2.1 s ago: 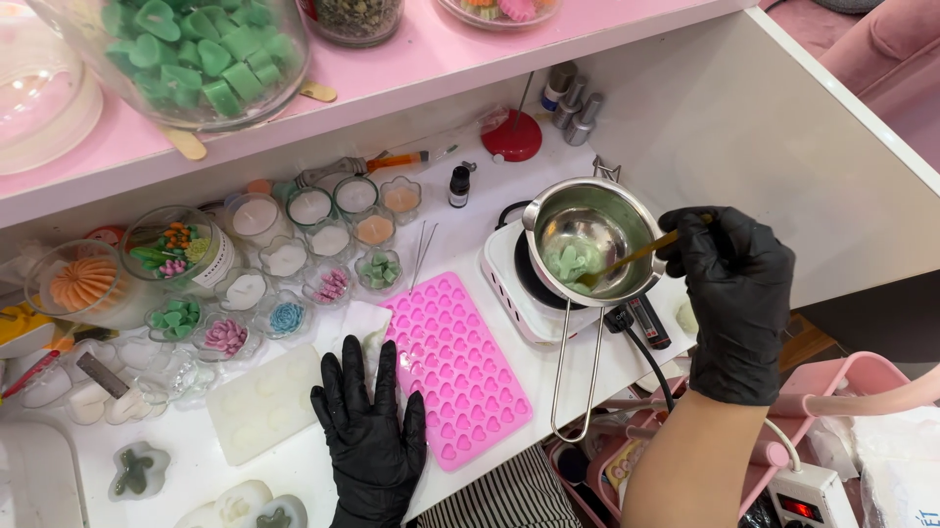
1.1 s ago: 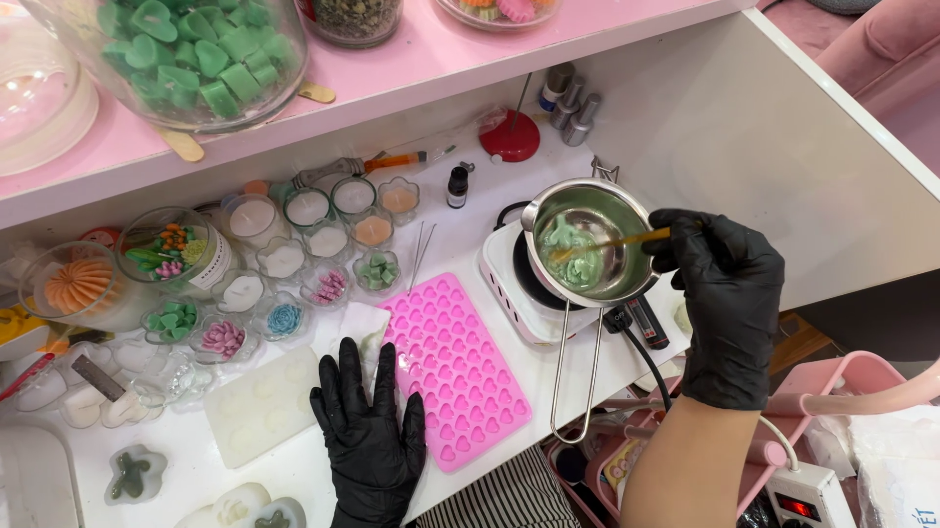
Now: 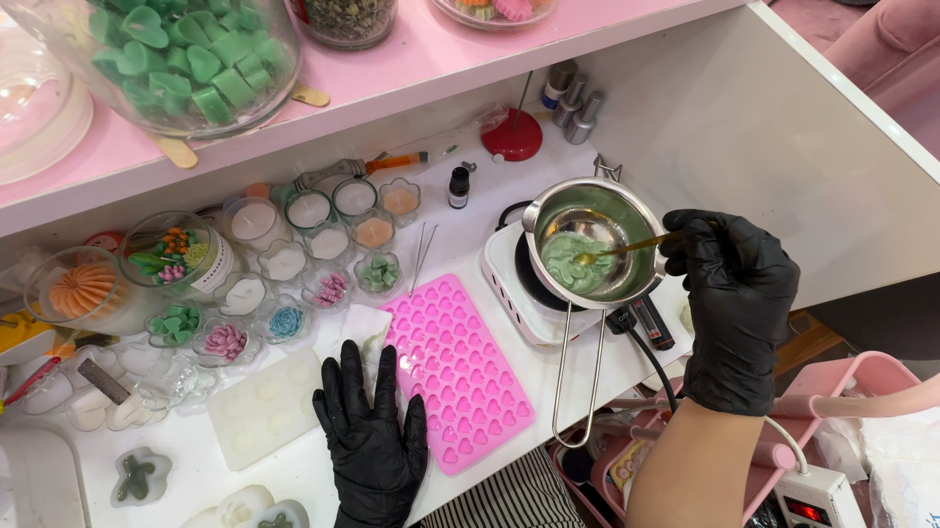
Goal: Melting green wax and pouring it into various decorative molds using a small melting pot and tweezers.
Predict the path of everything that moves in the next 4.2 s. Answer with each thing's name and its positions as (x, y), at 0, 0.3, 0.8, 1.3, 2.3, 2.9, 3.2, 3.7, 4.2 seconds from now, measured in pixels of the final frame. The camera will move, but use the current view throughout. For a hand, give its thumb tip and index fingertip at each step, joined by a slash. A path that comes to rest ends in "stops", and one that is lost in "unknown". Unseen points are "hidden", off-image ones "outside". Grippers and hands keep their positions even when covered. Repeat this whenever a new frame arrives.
thin gold stirring spoon: (634, 246) (631, 252) (618, 253) (617, 258) hidden (681, 237) (690, 251) (626, 244) (632, 240)
left hand: (419, 400)/(384, 349) (419, 401)/(385, 349) (420, 402)/(385, 351) (420, 402)/(386, 351) (567, 366)/(527, 306) (585, 361)/(578, 334) (583, 365)/(576, 334) (573, 352)/(563, 321) (568, 353)/(550, 305)
right hand: (695, 232)/(685, 217) (698, 231)/(688, 221) (664, 260)/(668, 249) (661, 257)/(666, 246) (674, 255)/(666, 249) (774, 220)/(751, 210) (756, 227)/(742, 211) (702, 233)/(687, 213) (697, 243)/(687, 217)

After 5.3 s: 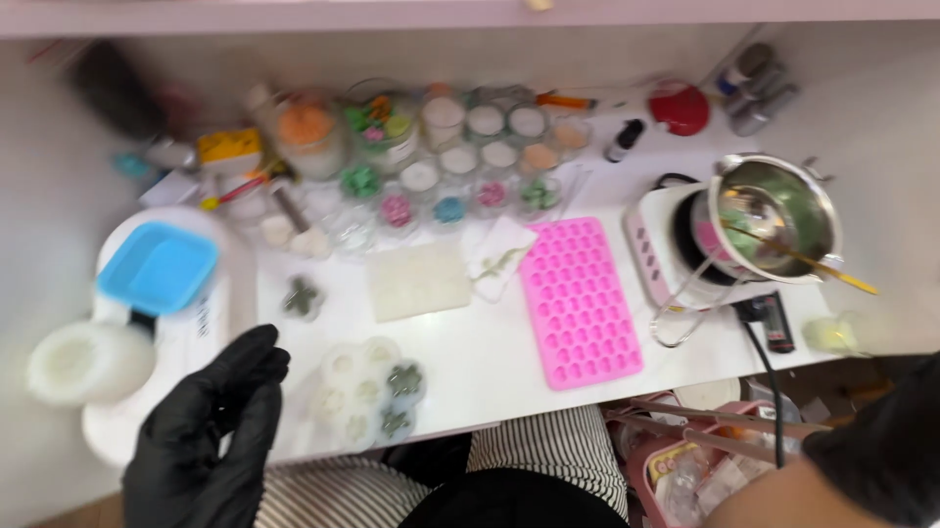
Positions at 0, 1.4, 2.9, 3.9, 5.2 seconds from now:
translucent multi-cavity flower mold: (367, 393) (393, 386) (404, 397) (400, 396) (385, 412)
blue square silicone mold: (157, 268) (157, 268) (157, 268) (157, 268) (380, 322)
round white ribbed mold: (85, 364) (85, 364) (85, 364) (85, 364) (129, 353)
left hand: (275, 396)/(268, 343) (352, 418)/(340, 393) (393, 473)/(322, 392) (407, 467)/(337, 414) (141, 392)/(104, 378)
right hand: (851, 307)/(853, 277) (441, 426)/(452, 313) (464, 431)/(448, 351) (471, 403)/(466, 363) (421, 341)/(399, 329)

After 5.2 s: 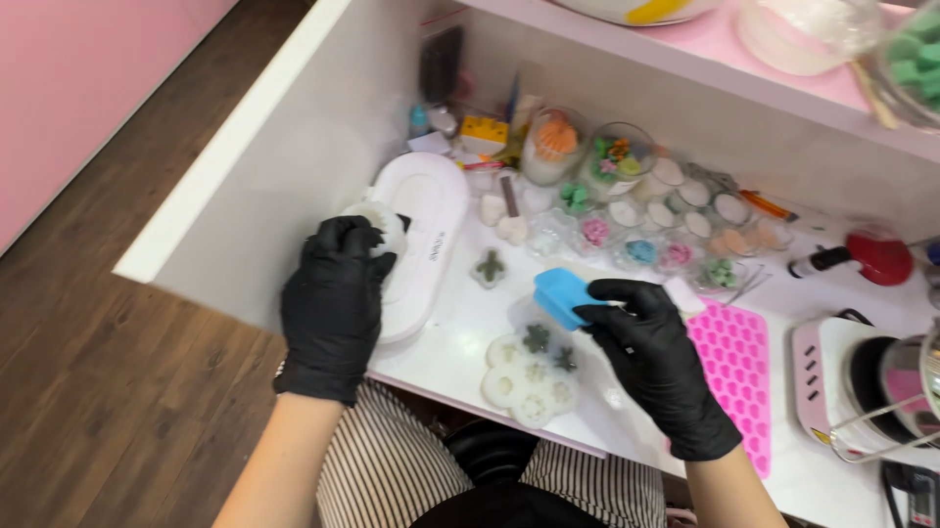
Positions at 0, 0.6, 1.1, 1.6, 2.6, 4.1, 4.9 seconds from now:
blue square silicone mold: (567, 298) (699, 236) stops
round white ribbed mold: (376, 230) (567, 213) (584, 213) (583, 229) stops
small cactus mold with green wax: (489, 267) (489, 267) (489, 267) (489, 267) (486, 271) (429, 288) (392, 282)
left hand: (390, 260)/(376, 238) (575, 239)/(570, 223) (570, 239)/(579, 199) (468, 292)/(461, 268) (462, 302)/(467, 273) (410, 321)/(407, 306) (371, 322)/(369, 294)
right hand: (590, 330)/(582, 310) (693, 267)/(698, 250) (661, 273)/(660, 253) (520, 290)/(512, 266) (506, 286)/(498, 261) (454, 300)/(442, 274) (419, 292)/(408, 267)

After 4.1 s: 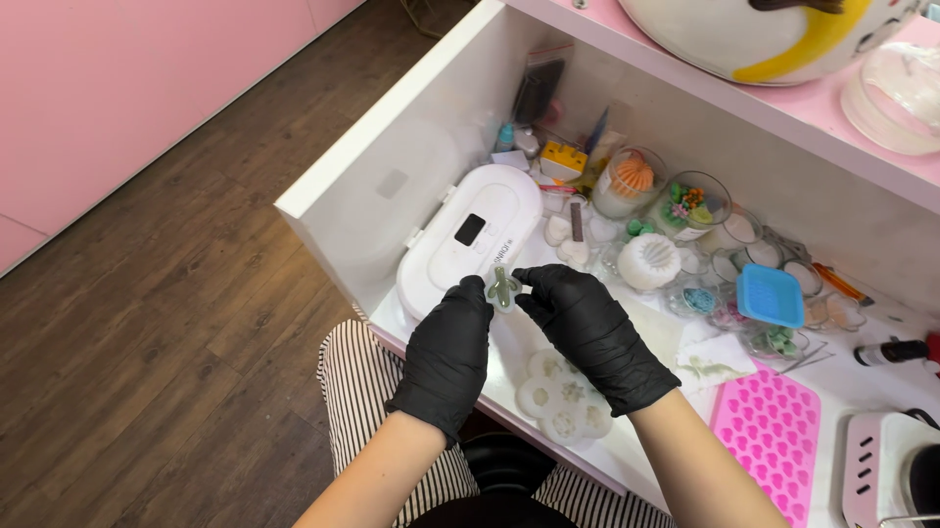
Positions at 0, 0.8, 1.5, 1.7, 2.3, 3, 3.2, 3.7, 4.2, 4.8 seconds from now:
translucent multi-cavity flower mold: (566, 397) (566, 397) (566, 397) (566, 397) (566, 397) (557, 372) (553, 358) (556, 338) (561, 323) (563, 321)
small cactus mold with green wax: (502, 287) (468, 274) (467, 270) (467, 260) stops
left hand: (482, 314)/(482, 299) (447, 306)/(450, 280) (444, 295)/(438, 257) (465, 325)/(463, 282) (557, 447)/(557, 322) (541, 419)/(542, 329) (540, 405)/(528, 323) (540, 387)/(522, 317) (543, 369)/(524, 305) (542, 368)/(527, 307)
right hand: (527, 304)/(521, 277) (493, 289)/(487, 265) (500, 293)/(493, 253) (557, 307)/(557, 273) (626, 448)/(625, 426) (588, 427)/(596, 378) (583, 415)/(597, 369) (641, 388)/(661, 345) (640, 379)/(660, 339) (654, 387)/(671, 352)

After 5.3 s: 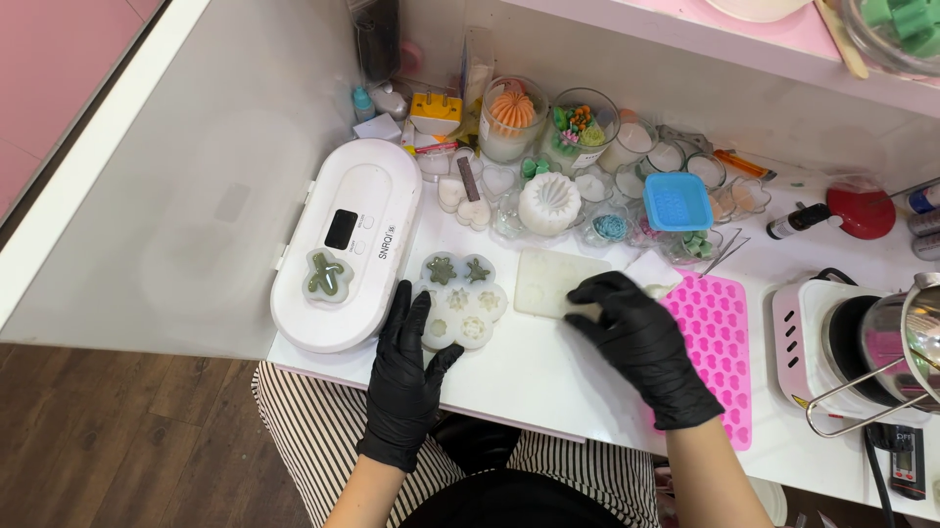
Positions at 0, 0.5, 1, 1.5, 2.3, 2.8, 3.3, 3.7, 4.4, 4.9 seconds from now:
blue square silicone mold: (679, 201) (679, 201) (679, 201) (679, 201) (679, 201) (716, 200) (650, 275) (604, 290) (617, 300) (617, 300)
round white ribbed mold: (549, 202) (549, 202) (549, 202) (548, 200) (531, 280) (531, 280) (531, 280) (531, 280) (531, 280) (525, 290)
translucent rectangular mold: (561, 285) (563, 303) (547, 360) (545, 369) stops
wax-stained white tissue: (654, 273) (654, 273) (654, 273) (654, 273) (654, 273) (654, 273) (619, 357) (603, 406) stops
left hand: (460, 349)/(422, 295) (457, 348)/(422, 293) (476, 375)/(464, 335) (524, 409)/(522, 369) (524, 403)/(527, 368) (557, 397)/(567, 362) (605, 427)/(608, 375) (511, 419)/(520, 376) (462, 356)/(424, 292) (460, 358)/(421, 297)
right hand: (572, 322)/(576, 295) (575, 334)/(577, 314) (543, 400)/(553, 381) (528, 239)/(570, 136) (609, 261)/(617, 237) (708, 261)/(718, 225) (635, 336)/(636, 302) (575, 350)/(583, 321) (574, 345)/(586, 322) (516, 312)/(535, 248)

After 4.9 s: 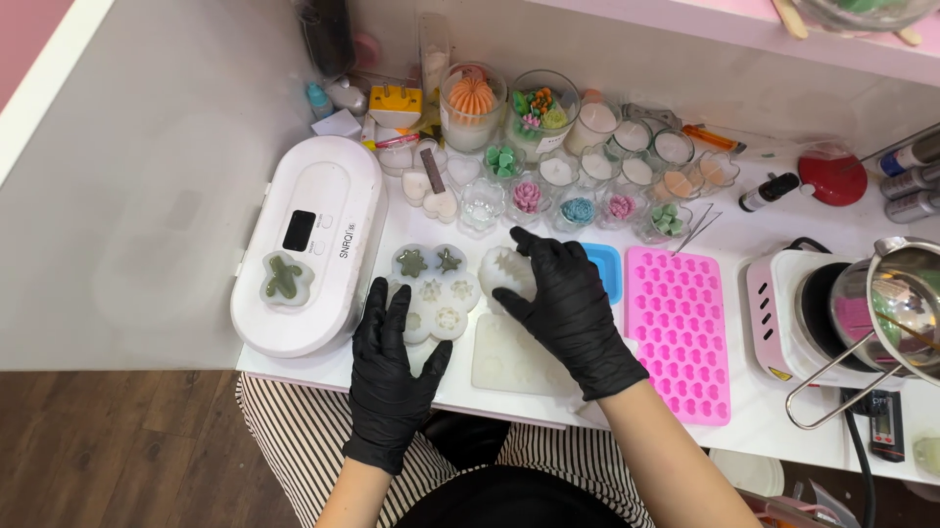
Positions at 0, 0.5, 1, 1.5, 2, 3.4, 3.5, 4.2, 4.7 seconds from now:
steel melting pot with wire handle: (900, 308) (900, 308) (900, 308) (900, 308) (900, 308) (900, 308) (900, 308) (833, 319) (687, 307)
thin gold stirring spoon: (911, 329) (911, 329) (911, 329) (911, 329) (911, 329) outside outside outside (814, 370)
round white ribbed mold: (507, 274) (515, 266) (527, 278) stops
left hand: (445, 346)/(401, 287) (445, 345)/(404, 285) (493, 369)/(465, 307) (518, 397)/(536, 355) (518, 399)/(531, 354) (762, 401)/(782, 388) (818, 397)/(851, 415) (761, 417)/(777, 420) (625, 424)/(643, 411)
right hand: (499, 297)/(514, 231) (504, 296)/(521, 218) (548, 356)/(554, 320) (634, 447)/(645, 410) (803, 494)/(801, 501) outside outside outside (839, 385)/(817, 369)

